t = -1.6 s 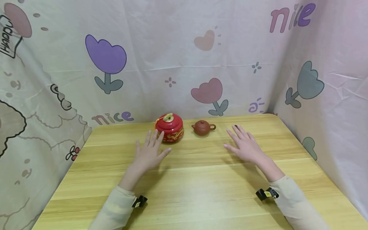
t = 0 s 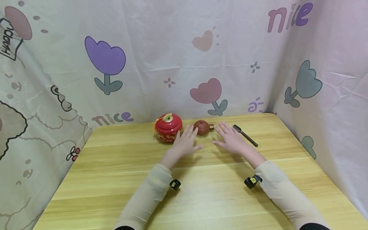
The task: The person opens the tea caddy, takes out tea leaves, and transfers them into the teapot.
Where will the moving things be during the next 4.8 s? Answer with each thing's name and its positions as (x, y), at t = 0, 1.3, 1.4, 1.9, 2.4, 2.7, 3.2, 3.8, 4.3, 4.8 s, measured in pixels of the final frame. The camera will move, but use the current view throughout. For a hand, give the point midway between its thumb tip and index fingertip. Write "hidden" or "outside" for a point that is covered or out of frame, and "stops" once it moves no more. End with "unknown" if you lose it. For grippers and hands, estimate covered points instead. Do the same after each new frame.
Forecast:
brown clay teapot: (201, 128) (202, 128) (202, 128) (202, 129) (203, 132) (203, 134) (203, 138) (203, 143) (204, 146) (203, 146)
brown clay teapot lid: (201, 123) (201, 123) (201, 123) (202, 124) (202, 127) (203, 129) (203, 132) (203, 137) (203, 140) (203, 140)
right hand: (211, 134) (204, 131) (204, 131) (204, 131) (205, 135) (206, 137) (206, 141) (207, 147) (208, 151) (209, 151)

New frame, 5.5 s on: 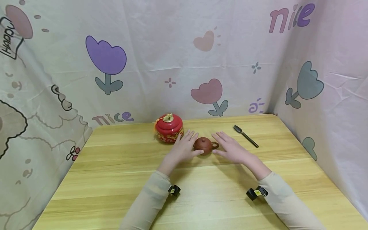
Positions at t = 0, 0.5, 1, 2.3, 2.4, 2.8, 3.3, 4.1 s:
brown clay teapot lid: (203, 141) (203, 141) (203, 141) (203, 140) (203, 140) (203, 140) (209, 139) (220, 138)
right hand: (210, 143) (204, 139) (200, 141) (200, 142) (200, 142) (202, 141) (207, 138) (219, 138)

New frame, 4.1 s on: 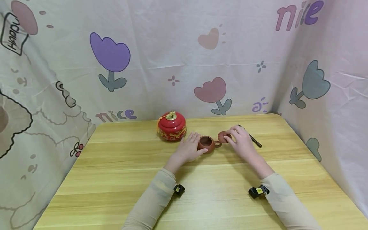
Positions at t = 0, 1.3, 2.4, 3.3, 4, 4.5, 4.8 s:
brown clay teapot lid: (224, 137) (228, 144) (228, 147) stops
right hand: (223, 137) (227, 144) (227, 146) (228, 143) (225, 140) (217, 138) (210, 137)

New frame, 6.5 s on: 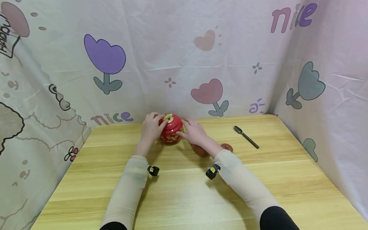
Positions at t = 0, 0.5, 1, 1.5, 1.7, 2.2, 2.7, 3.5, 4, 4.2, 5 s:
red tea caddy lid with gold tassel: (170, 121) (171, 121) (171, 121) (171, 121) (171, 121) (171, 120) (170, 118) (163, 122) (153, 126) (151, 128) (146, 136)
left hand: (162, 119) (163, 118) (163, 118) (163, 117) (163, 117) (162, 117) (162, 115) (154, 118) (145, 123) (143, 125) (137, 133)

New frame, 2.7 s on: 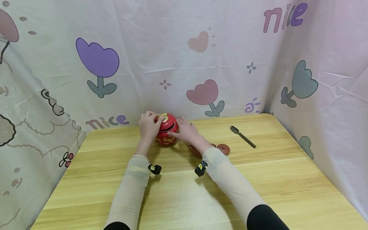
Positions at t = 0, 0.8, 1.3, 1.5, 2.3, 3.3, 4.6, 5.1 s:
red tea caddy lid with gold tassel: (166, 120) (158, 124) (149, 129) (146, 131) (142, 139) (140, 145) (138, 147) (137, 147)
left hand: (157, 117) (149, 120) (141, 126) (138, 127) (133, 136) (132, 140) (129, 144) (128, 140)

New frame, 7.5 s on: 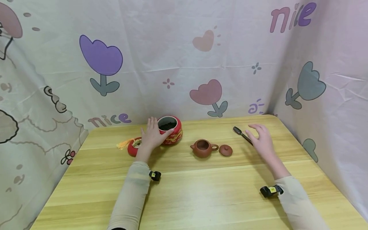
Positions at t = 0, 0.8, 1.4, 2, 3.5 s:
right hand: (246, 129) (252, 137) (252, 144) (253, 145) (253, 133)

